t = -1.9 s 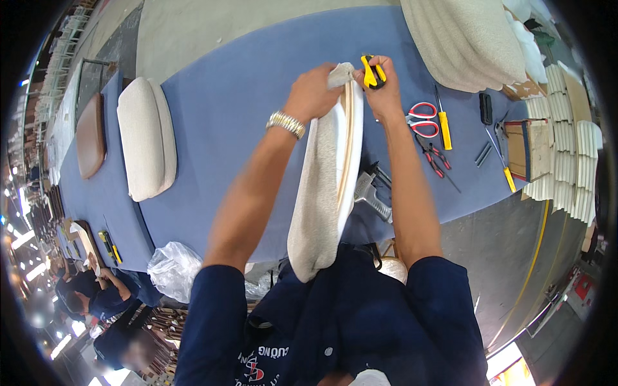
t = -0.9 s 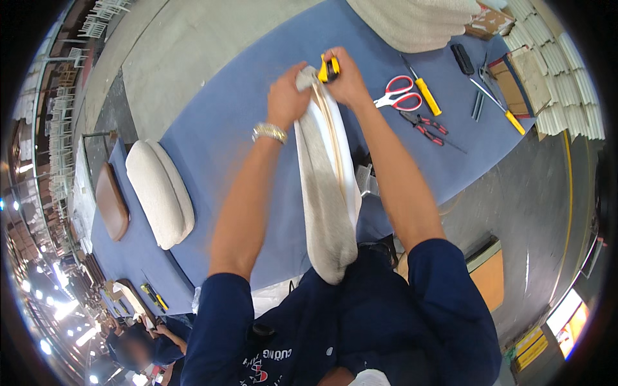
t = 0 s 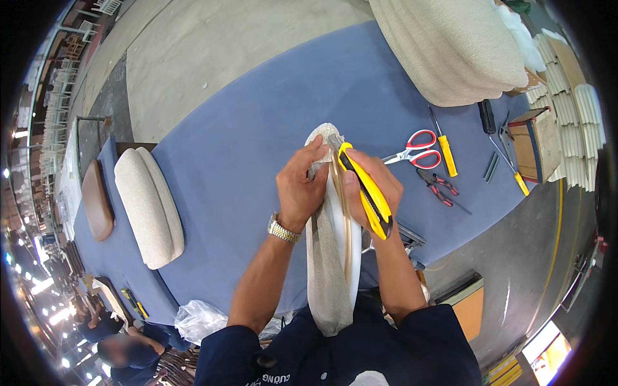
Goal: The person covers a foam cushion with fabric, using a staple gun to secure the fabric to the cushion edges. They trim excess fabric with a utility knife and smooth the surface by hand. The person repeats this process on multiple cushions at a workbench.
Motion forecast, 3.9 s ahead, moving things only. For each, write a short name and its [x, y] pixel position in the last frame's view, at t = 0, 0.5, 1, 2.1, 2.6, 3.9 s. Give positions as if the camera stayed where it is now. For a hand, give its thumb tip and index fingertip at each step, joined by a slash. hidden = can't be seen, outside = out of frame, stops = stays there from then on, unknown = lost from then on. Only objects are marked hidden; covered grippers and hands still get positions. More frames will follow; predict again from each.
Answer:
left hand: [322, 165]/[324, 148] [315, 164]/[317, 150] [306, 165]/[308, 151] [308, 163]/[308, 151] [305, 161]/[304, 152] [308, 148]/[306, 133]
right hand: [348, 172]/[351, 152] [349, 174]/[350, 156] [339, 174]/[342, 156] [339, 170]/[343, 156] [335, 178]/[339, 164] [338, 145]/[340, 127]

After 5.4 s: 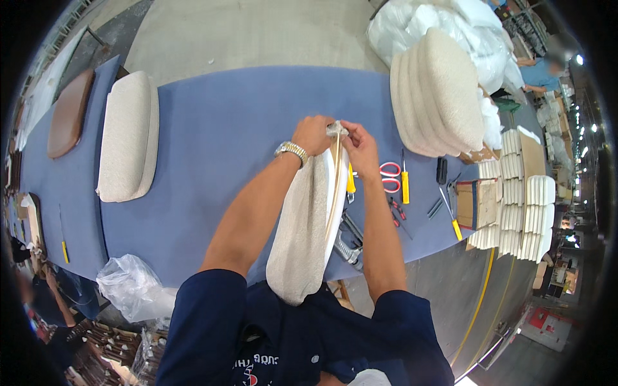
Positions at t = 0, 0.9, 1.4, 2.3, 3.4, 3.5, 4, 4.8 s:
beige fabric-covered foam cushion: [312, 212] [253, 264] [237, 281] [181, 305] [243, 261] [248, 251] [271, 233] [272, 223]
left hand: [330, 138]/[333, 124] [248, 232]/[244, 221] [231, 260]/[226, 254] [132, 266]/[153, 241] [207, 310]/[193, 284] [215, 298]/[201, 274] [246, 286]/[229, 263] [249, 274]/[228, 242]
right hand: [341, 138]/[341, 126] [262, 213]/[265, 211] [241, 249]/[244, 249] [182, 300]/[175, 284] [332, 192]/[319, 181] [312, 202]/[313, 195] [303, 224]/[306, 214] [295, 218]/[289, 220]

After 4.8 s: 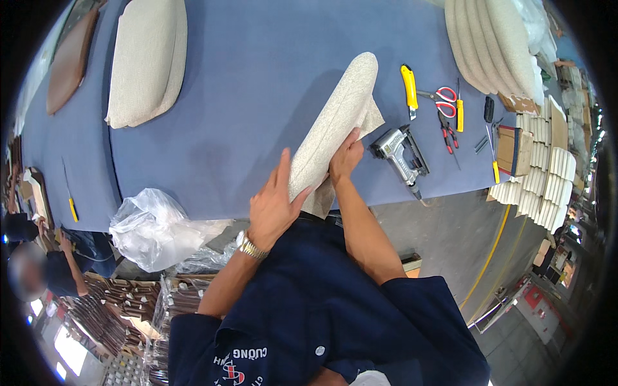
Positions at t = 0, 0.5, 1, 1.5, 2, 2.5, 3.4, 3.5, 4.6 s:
beige fabric-covered foam cushion: [333, 130] [343, 131] [326, 144] [328, 151] [337, 138] [336, 141] [341, 133] [338, 135] [343, 139]
left hand: [310, 188]/[286, 148] [354, 126]/[332, 81] [367, 87]/[347, 57] [408, 59]/[397, 55] [306, 209]/[287, 169] [303, 217]/[280, 181] [314, 193]/[291, 157] [314, 193]/[291, 157] [335, 171]/[325, 125]
right hand: [356, 127]/[343, 133] [379, 91]/[364, 95] [368, 94]/[358, 106] [374, 100]/[358, 112] [380, 92]/[366, 98] [353, 151]/[340, 146] [324, 172]/[320, 168] [329, 174]/[324, 169] [336, 167]/[329, 167]

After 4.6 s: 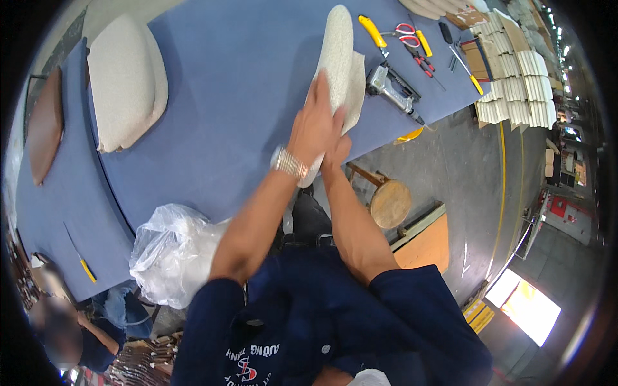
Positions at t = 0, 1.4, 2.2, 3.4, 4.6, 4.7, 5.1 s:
beige fabric-covered foam cushion: [336, 89] [290, 93] [264, 116] [263, 119] [257, 122] stops
left hand: [344, 108]/[318, 73] [256, 150]/[267, 143] [305, 179]/[271, 177] [298, 184]/[269, 177] [319, 170]/[266, 166] [313, 172]/[263, 169] [291, 184]/[270, 175]
right hand: [339, 121]/[331, 128] [324, 151]/[323, 154] [288, 167]/[290, 160] [285, 170]/[290, 166] [284, 157]/[289, 154] [281, 161]/[287, 158] [281, 167]/[289, 165]

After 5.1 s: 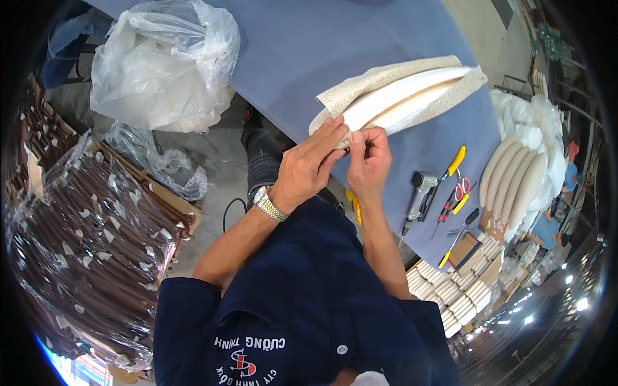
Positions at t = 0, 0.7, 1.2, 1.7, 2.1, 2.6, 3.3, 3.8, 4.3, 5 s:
beige fabric-covered foam cushion: [398, 96] [403, 96] [401, 103] [401, 108] [405, 110] [402, 110] [396, 109] [400, 105] [402, 110] [399, 101]
silver pneumatic staple gun: [420, 197] [420, 197] [423, 188] [425, 200] [376, 196] [367, 196] [365, 197] [368, 186] [373, 192] [364, 179]
left hand: [338, 151]/[346, 126] [330, 147]/[338, 127] [328, 145]/[339, 126] [330, 152]/[342, 134] [332, 159]/[347, 139] [329, 163]/[346, 143] [321, 162]/[338, 141] [329, 154]/[336, 125] [329, 157]/[341, 124] [321, 156]/[333, 118]
right hand: [354, 133]/[357, 141] [350, 133]/[349, 141] [418, 183]/[427, 180] [412, 201]/[417, 197] [366, 201]/[376, 176] [359, 205]/[371, 177] [355, 208]/[366, 176] [354, 194]/[363, 170] [356, 200]/[367, 176] [353, 190]/[358, 165]

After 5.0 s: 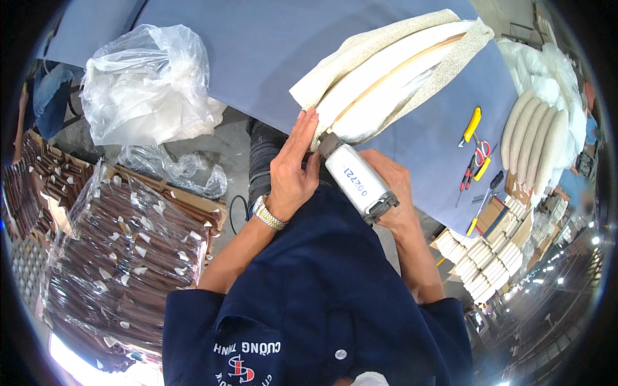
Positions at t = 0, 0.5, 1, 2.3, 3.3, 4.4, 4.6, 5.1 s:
beige fabric-covered foam cushion: [388, 77] [387, 61] [318, 137] [285, 116] [291, 100] [302, 98] [308, 93] [314, 103]
yellow and black utility knife: [471, 125] [471, 125] [468, 118] [232, 101] [229, 57] [266, 58] [297, 47] [392, 39]
silver pneumatic staple gun: [356, 179] [420, 161] [408, 163] stops
left hand: [315, 152]/[316, 113] [323, 135]/[314, 96] [218, 167]/[243, 125] [237, 104]/[225, 102] [237, 100]/[231, 99] [243, 100]/[237, 99] [238, 100]/[234, 99] [249, 71]/[248, 69]
right hand: [350, 187]/[352, 159] [411, 171]/[421, 158] [460, 122]/[463, 122] [243, 89]/[228, 67] [252, 78]/[236, 72] [277, 67]/[268, 60] [291, 59]/[281, 51] [334, 16]/outside

